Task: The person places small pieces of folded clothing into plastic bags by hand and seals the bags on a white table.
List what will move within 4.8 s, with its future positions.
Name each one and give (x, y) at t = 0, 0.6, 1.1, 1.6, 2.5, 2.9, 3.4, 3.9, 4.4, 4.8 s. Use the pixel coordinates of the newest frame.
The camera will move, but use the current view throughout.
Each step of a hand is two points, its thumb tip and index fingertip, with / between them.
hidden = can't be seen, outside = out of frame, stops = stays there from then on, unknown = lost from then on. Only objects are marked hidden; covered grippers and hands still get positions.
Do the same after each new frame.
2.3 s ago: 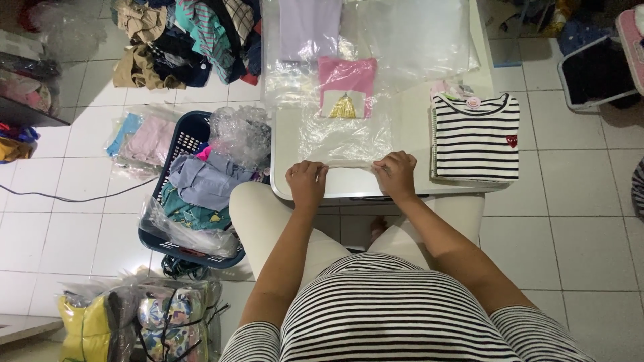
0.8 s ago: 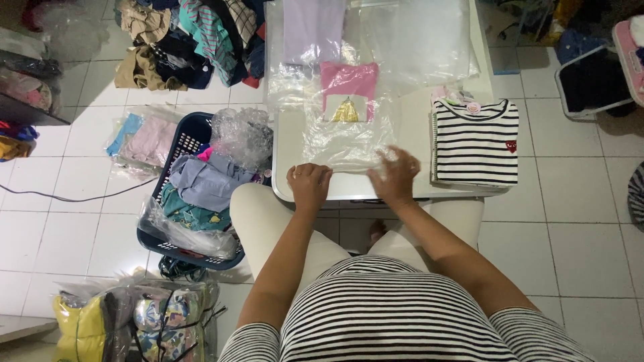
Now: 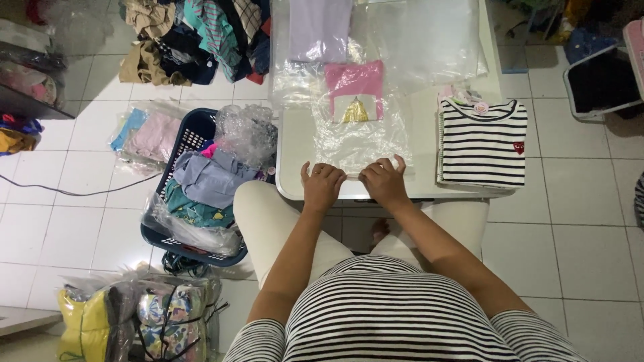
clear plastic bag with pink garment: (357, 121) (351, 122) (353, 141) (357, 150) (357, 145) (334, 38) (317, 42) stops
left hand: (343, 175)/(340, 174) (328, 170)/(324, 169) (331, 178)/(306, 184) (285, 160)/(284, 168) (325, 129)/(320, 116) (294, 26)/(288, 3) (312, 90)/(299, 72) (347, 160)/(337, 140) stops
right hand: (361, 173)/(363, 175) (380, 175)/(385, 177) (391, 190)/(404, 196) (414, 195)/(416, 199) (394, 129)/(396, 114) (379, 22)/(381, 0) (332, 100)/(338, 79) (350, 167)/(348, 150) (353, 168)/(350, 152) (356, 161)/(357, 145)

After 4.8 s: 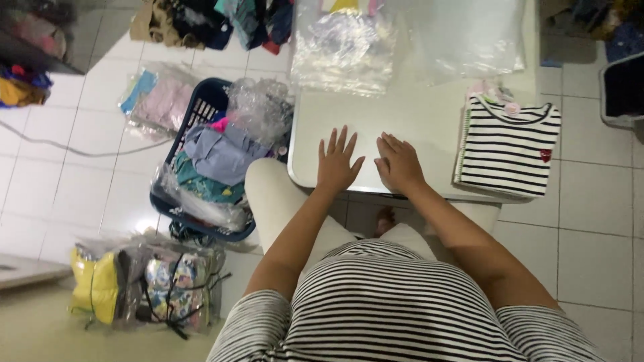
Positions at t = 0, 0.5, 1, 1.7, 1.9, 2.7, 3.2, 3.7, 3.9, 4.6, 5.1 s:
empty clear plastic bag: hidden (465, 25) (462, 22) (392, 26) (374, 87) (383, 138) (367, 153) (372, 140) (357, 123) (364, 110) (366, 113)
left hand: (365, 158)/(355, 135) (365, 157)/(356, 135) (365, 157)/(356, 136) (364, 155)/(357, 137) (329, 139)/(337, 127) (337, 153)/(354, 150) (343, 144)/(348, 133) (334, 94)/(333, 79) (329, 114)/(302, 108) (370, 161)/(370, 159) (381, 169)/(374, 167)
right hand: (376, 157)/(378, 140) (508, 64)/(524, 63) (523, 32)/(516, 45) (418, 64)/(422, 65) (374, 143)/(370, 140) (374, 192)/(378, 190) (394, 209)/(391, 212) (414, 154)/(408, 153) (415, 145)/(405, 143) (404, 156)/(453, 139) (377, 159)/(378, 162)

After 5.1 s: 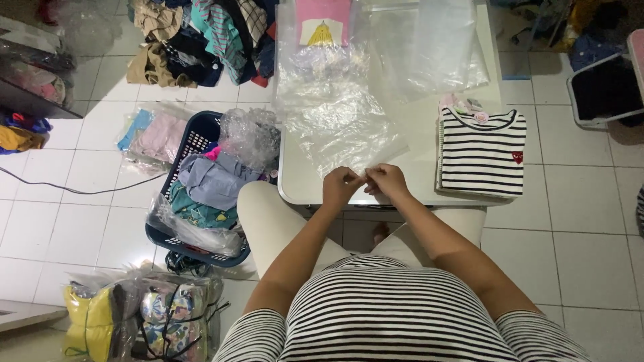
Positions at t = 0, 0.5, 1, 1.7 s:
empty clear plastic bag: (345, 131) (344, 129) (345, 128) (337, 117)
left hand: (364, 181)/(358, 180) (361, 179)/(355, 177) (361, 180)/(354, 180) (325, 175)/(326, 168)
right hand: (359, 172)/(361, 176) (366, 173)/(366, 177) (367, 174)/(369, 171) (389, 158)/(387, 156)

